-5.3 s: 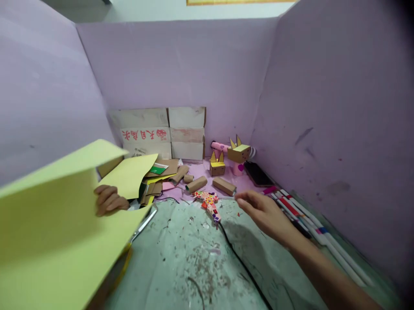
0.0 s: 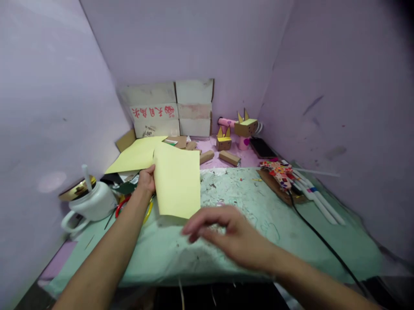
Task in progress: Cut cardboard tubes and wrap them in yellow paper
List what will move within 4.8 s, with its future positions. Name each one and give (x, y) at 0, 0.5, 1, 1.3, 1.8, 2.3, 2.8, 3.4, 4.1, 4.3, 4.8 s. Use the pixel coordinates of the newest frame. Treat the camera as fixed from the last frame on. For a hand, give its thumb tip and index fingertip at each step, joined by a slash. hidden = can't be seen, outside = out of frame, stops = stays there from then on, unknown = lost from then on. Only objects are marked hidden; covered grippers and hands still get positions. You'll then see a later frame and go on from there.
yellow paper sheet: (178, 181) (214, 123) (217, 196) (211, 197) (206, 196) (216, 197) (216, 197) (210, 196) (205, 191) (212, 192) (210, 193)
brown cardboard tube: (230, 158) (230, 158) (230, 158) (230, 158) (230, 158) (230, 158) (228, 157) (234, 185) (240, 208) (228, 221) (235, 184)
left hand: (159, 162)/(162, 158) (210, 174)/(217, 174) (175, 164)/(177, 170) (182, 173)/(182, 171) (178, 169)/(177, 167) (201, 186)/(194, 175) (200, 185)/(193, 174) (175, 175)/(170, 177) (182, 161)/(188, 165) (194, 160)/(202, 161) (174, 177)/(169, 171)
right hand: (192, 229)/(184, 239) (265, 157)/(252, 161) (247, 165)/(244, 164) (228, 165)/(223, 164) (229, 175)/(223, 175) (229, 192)/(234, 179) (232, 157)/(233, 154) (238, 188)/(229, 177) (248, 213)/(237, 195) (236, 226)/(224, 208) (237, 187)/(232, 178)

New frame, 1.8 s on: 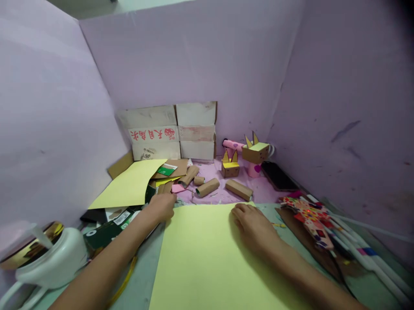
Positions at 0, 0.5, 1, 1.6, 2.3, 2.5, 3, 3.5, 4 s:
yellow paper sheet: (210, 254) (223, 259) (223, 259) (214, 259) (209, 244) (218, 244) (216, 241) (211, 247) (214, 237)
brown cardboard tube: (239, 190) (239, 190) (237, 189) (247, 233) (262, 283) (244, 307) (249, 232) (263, 297) (260, 303)
left hand: (174, 206)/(174, 202) (203, 234)/(194, 214) (202, 233)/(193, 214) (168, 220)/(164, 219) (179, 198)/(187, 203) (194, 196)/(204, 197) (168, 220)/(163, 211) (187, 194)/(184, 189) outside/(267, 302)
right hand: (239, 219)/(232, 217) (242, 245)/(247, 222) (242, 192)/(243, 187) (256, 246)/(240, 226) outside/(256, 272) outside/(238, 297) (254, 246)/(244, 227) outside/(254, 289) outside/(249, 279)

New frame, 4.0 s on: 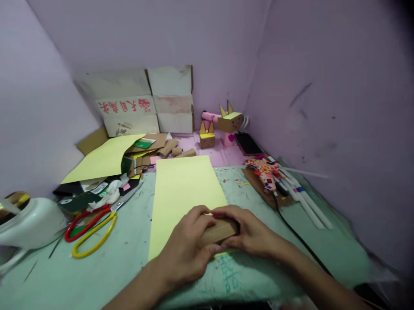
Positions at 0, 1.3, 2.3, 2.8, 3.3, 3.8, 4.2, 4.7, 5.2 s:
brown cardboard tube: (219, 231) (227, 235) (223, 238) (222, 237) (223, 236) (221, 235) (221, 234) (217, 228) (217, 229)
right hand: (220, 249)/(210, 216) (248, 250)/(233, 206) (245, 247)/(234, 226) (243, 246)/(232, 226) (244, 244)/(232, 227) (239, 256)/(228, 229) (238, 249)/(227, 228) (239, 239)/(232, 211) (239, 238)/(237, 238)

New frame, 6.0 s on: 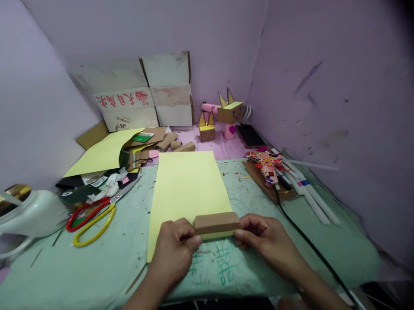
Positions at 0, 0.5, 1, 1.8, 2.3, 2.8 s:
brown cardboard tube: (217, 224) (217, 225) (218, 229) (220, 232) stops
left hand: (197, 238)/(189, 249) (197, 240)/(190, 250) (197, 246)/(192, 252) (197, 251)/(195, 260) (194, 250)/(193, 261) (199, 247)/(197, 259)
right hand: (236, 233)/(239, 237) (235, 234)/(238, 237) (236, 235)/(243, 241) (238, 238)/(243, 244) (241, 242)/(241, 250) (243, 244)/(244, 252)

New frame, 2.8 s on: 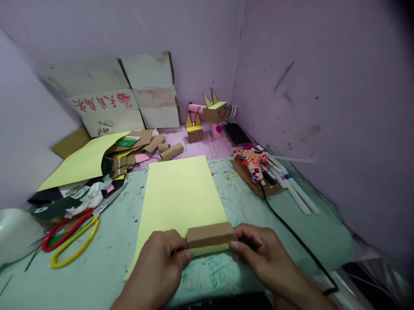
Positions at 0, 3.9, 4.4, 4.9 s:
floral patterned hot glue gun: (252, 162) hidden hidden (299, 230)

